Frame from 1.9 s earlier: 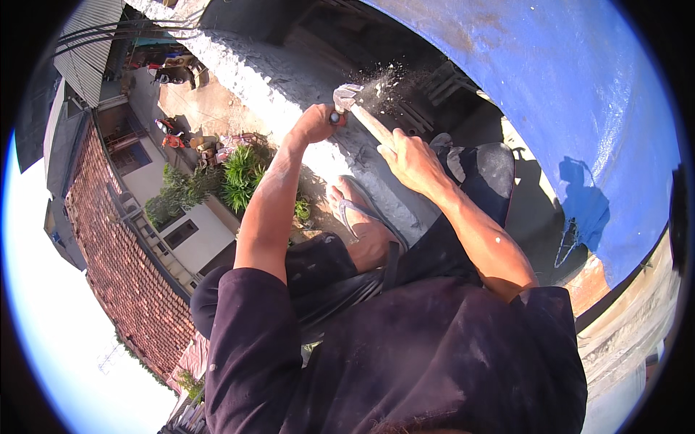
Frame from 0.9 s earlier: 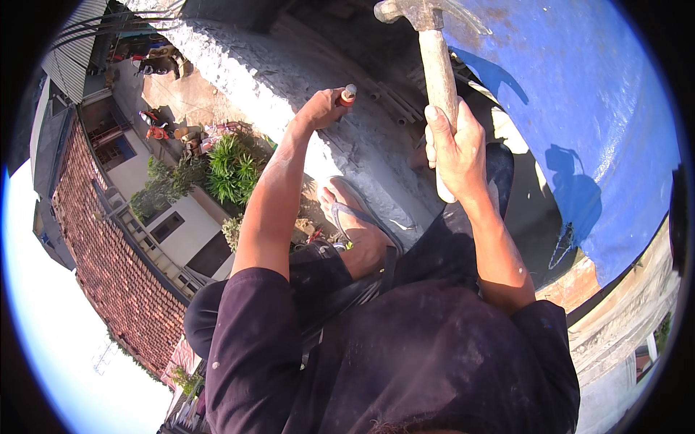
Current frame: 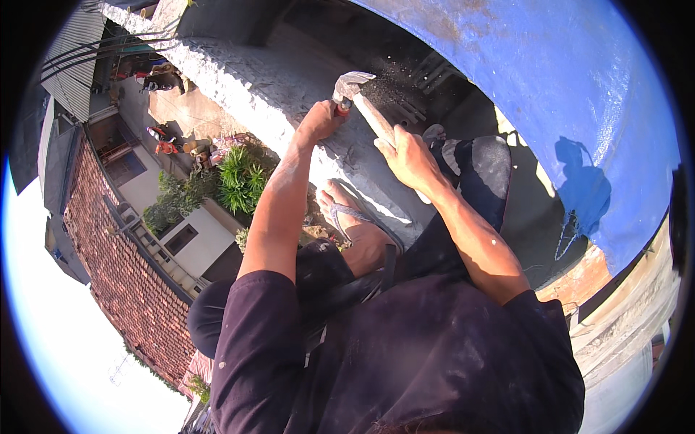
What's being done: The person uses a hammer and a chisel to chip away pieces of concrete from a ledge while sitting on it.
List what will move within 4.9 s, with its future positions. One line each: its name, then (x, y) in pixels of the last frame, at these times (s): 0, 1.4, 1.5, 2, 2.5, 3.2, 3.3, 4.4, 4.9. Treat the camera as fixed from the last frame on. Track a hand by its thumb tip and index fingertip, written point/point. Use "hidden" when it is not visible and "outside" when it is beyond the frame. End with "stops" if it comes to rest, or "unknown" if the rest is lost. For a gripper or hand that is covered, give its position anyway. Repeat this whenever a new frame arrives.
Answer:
claw hammer with wooden handle: (376, 119) (387, 113) (409, 103) (405, 100) (390, 91) (388, 8) (372, 28) (362, 111) (357, 110)
chisel with red handle: (342, 110) (333, 102) (323, 95) (326, 96) (317, 88) (322, 92) (322, 91) (326, 100) (320, 102)
left hand: (344, 117)/(342, 106) (337, 109)/(335, 104) (327, 99)/(325, 93) (328, 96)/(325, 90) (326, 89)/(318, 83) (331, 98)/(322, 92) (331, 97)/(322, 91) (331, 104)/(325, 98) (327, 106)/(323, 98)
right hand: (379, 139)/(397, 143) (390, 138)/(406, 142) (403, 125)/(419, 134) (398, 125)/(412, 139) (386, 120)/(403, 133) (359, 40)/(374, 48) (353, 59)/(369, 61) (366, 133)/(382, 131) (364, 132)/(378, 126)

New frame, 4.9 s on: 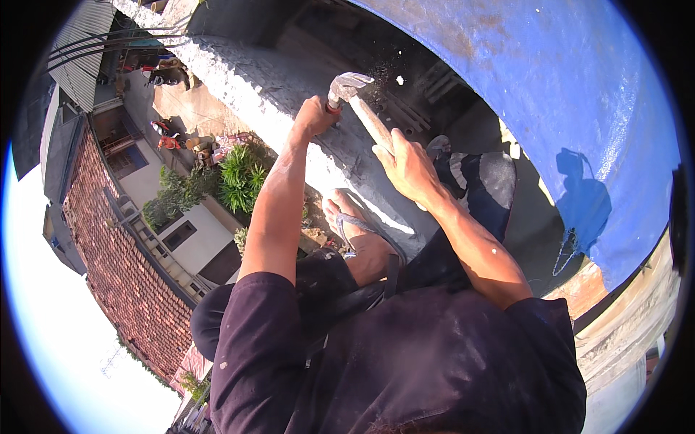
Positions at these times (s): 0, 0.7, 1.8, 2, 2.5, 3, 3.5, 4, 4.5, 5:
claw hammer with wooden handle: (371, 122) (419, 96) (411, 70) (365, 108) (362, 104) (407, 114) (397, 94) (397, 56) (381, 97) (385, 89)
chisel with red handle: (331, 109) (326, 92) (332, 96) (333, 98) (330, 102) (328, 94) stops
left hand: (339, 114)/(334, 105) (333, 96)/(330, 89) (336, 103)/(334, 95) (335, 105)/(332, 97) (335, 104)/(331, 99) (330, 98)/(329, 94) (322, 100)/(323, 93) (327, 102)/(329, 91) (323, 105)/(322, 100) (326, 104)/(326, 98)
right hand: (376, 145)/(390, 140) (409, 125)/(419, 133) (386, 101)/(396, 108) (368, 127)/(383, 128) (365, 128)/(381, 129) (403, 138)/(416, 144) (394, 121)/(411, 131) (388, 85)/(402, 98) (375, 122)/(390, 127) (365, 120)/(380, 120)

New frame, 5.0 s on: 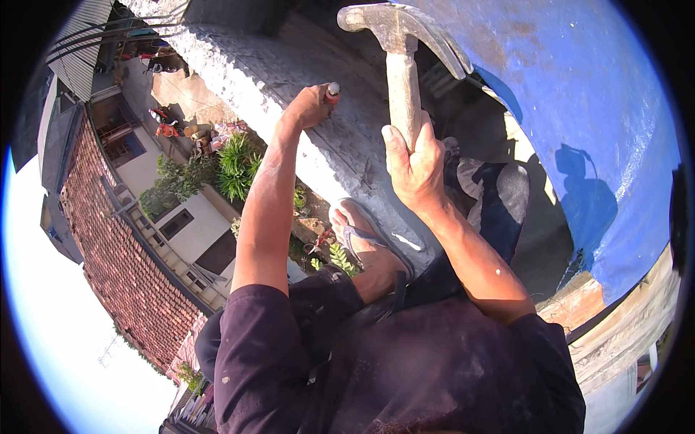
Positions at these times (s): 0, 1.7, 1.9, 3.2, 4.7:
claw hammer with wooden handle: (404, 95) (490, 187) (466, 170) (433, 151) (484, 136)
chisel with red handle: (331, 97) (363, 128) (357, 128) (364, 128) (362, 123)
left hand: (333, 103)/(333, 97) (374, 134)/(369, 126) (369, 136)/(365, 126) (371, 139)/(366, 132) (371, 134)/(367, 126)
right hand: (381, 130)/(396, 130) (474, 220)/(476, 223) (454, 210)/(460, 208) (430, 184)/(448, 185) (462, 178)/(467, 173)

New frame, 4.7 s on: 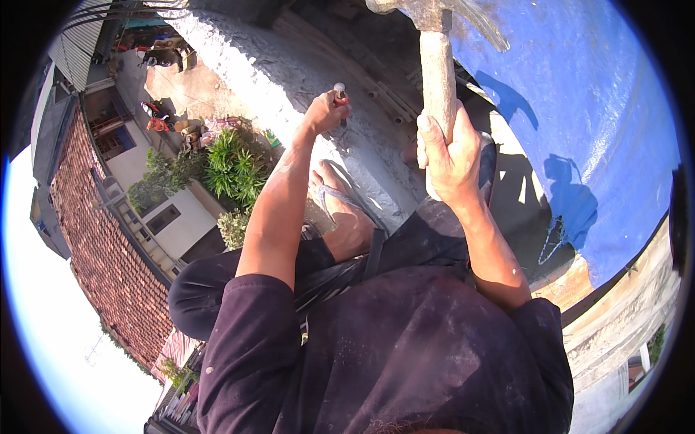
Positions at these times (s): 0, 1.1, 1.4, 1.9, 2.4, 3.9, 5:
claw hammer with wooden handle: (439, 81) (449, 64) (394, 87) (394, 103) (375, 119) (426, 113) (420, 44)
right hand: (420, 116)/(427, 117) (430, 97)/(431, 101) (384, 117)/(398, 117) (385, 131)/(401, 131) (381, 140)/(396, 138) (420, 136)/(432, 148) (384, 84)/(396, 86)

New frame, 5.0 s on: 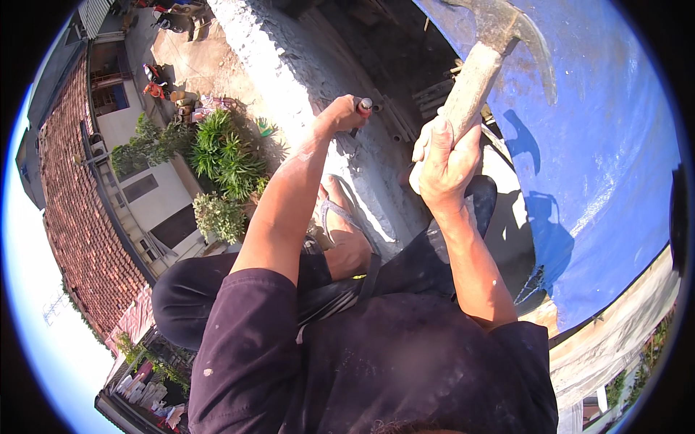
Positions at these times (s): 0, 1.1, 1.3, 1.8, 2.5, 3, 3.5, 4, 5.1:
claw hammer with wooden handle: (469, 91) (397, 139) (414, 130) (415, 138) (452, 145) (402, 143) (398, 152) (407, 142) (447, 131)
left hand: (364, 119)/(362, 116) (364, 126)/(364, 115) (358, 130)/(360, 120) (357, 132)/(362, 120) (360, 133)/(363, 122) (360, 133)/(359, 122) (360, 133)/(353, 123) (362, 134)/(359, 123) (359, 107)/(359, 100)
right hand: (425, 120)/(432, 123) (402, 160)/(415, 162) (409, 162)/(422, 164) (405, 171)/(418, 166) (416, 172)/(428, 166) (400, 169)/(412, 170) (395, 175)/(409, 175) (403, 165)/(416, 168) (428, 150)/(433, 163)

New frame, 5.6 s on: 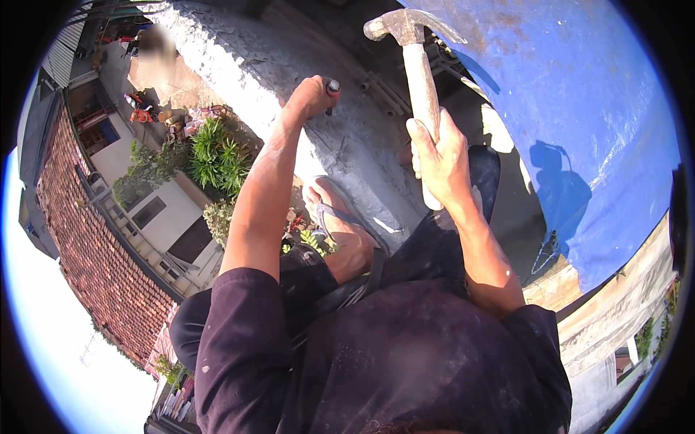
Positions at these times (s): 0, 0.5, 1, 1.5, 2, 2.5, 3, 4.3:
claw hammer with wooden handle: (422, 89) (376, 112) (376, 123) (383, 120) (422, 114) (441, 116) (407, 129) (539, 204)
chisel with red handle: (331, 93) (336, 97) (328, 99) (333, 101) (334, 83) (344, 104) (338, 105) (227, 66)
left hand: (335, 100)/(332, 92) (340, 102)/(335, 94) (335, 101)/(332, 94) (336, 106)/(330, 101) (338, 83)/(337, 78) (343, 112)/(344, 102) (339, 111)/(340, 102) (260, 36)/(253, 39)
right hand: (411, 121)/(421, 131) (380, 136)/(397, 138) (378, 151)/(392, 149) (380, 148)/(394, 147) (411, 145)/(423, 150) (426, 142)/(433, 153) (390, 158)/(403, 160) (522, 209)/(520, 211)

